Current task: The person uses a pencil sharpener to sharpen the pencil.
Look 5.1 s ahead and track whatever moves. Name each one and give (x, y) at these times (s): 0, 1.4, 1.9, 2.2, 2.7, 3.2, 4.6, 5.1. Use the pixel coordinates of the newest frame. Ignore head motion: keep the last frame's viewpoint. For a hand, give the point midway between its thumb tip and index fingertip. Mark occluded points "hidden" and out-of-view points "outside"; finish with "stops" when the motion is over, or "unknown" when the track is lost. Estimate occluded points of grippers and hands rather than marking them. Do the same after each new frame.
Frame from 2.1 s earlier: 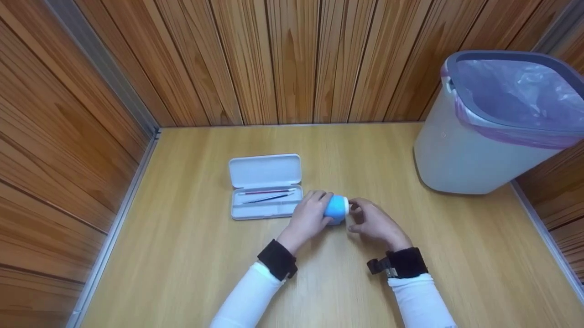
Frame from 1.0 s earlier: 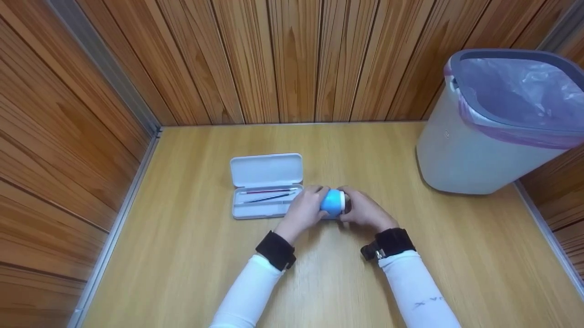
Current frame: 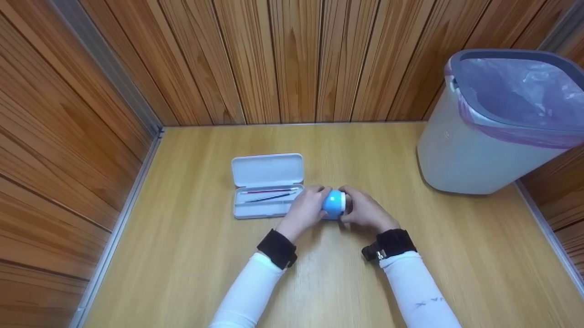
clear plastic shavings drawer: hidden (347, 209) (351, 208) (359, 206) (374, 181) (437, 117) (500, 91) (507, 87)
right hand: (343, 207) (342, 210) (357, 209) (368, 206) (385, 183) (447, 121) (514, 87) (508, 91)

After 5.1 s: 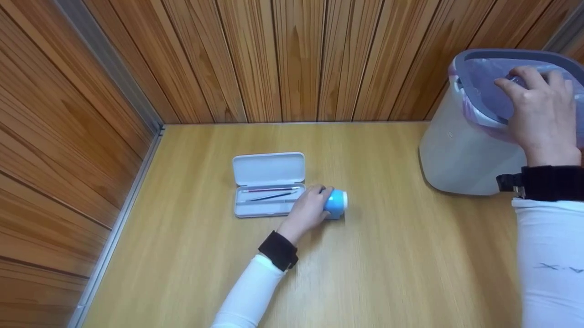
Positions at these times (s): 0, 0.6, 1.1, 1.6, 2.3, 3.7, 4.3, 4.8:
clear plastic shavings drawer: (513, 87) (508, 88) (481, 97) (396, 158) (367, 200) (353, 207) (351, 208) (347, 209)
right hand: (514, 92) (511, 91) (489, 100) (408, 162) (377, 200) (358, 207) (354, 207) (348, 210)

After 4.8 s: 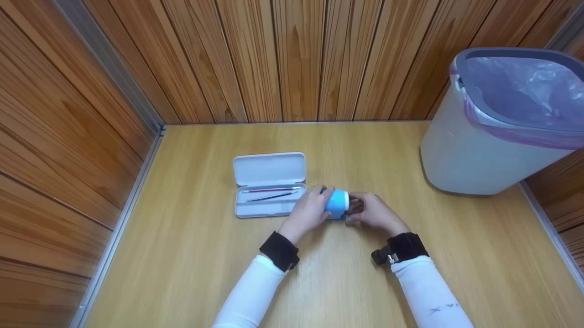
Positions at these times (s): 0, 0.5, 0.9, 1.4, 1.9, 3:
blue and white pencil sharpener: (335, 203) (335, 204) (336, 203) (336, 202) (337, 200) (335, 182)
left hand: (337, 201) (337, 201) (337, 201) (337, 201) (336, 198) (335, 179)
right hand: (349, 210) (348, 207) (345, 207) (343, 202) (340, 201) (342, 182)

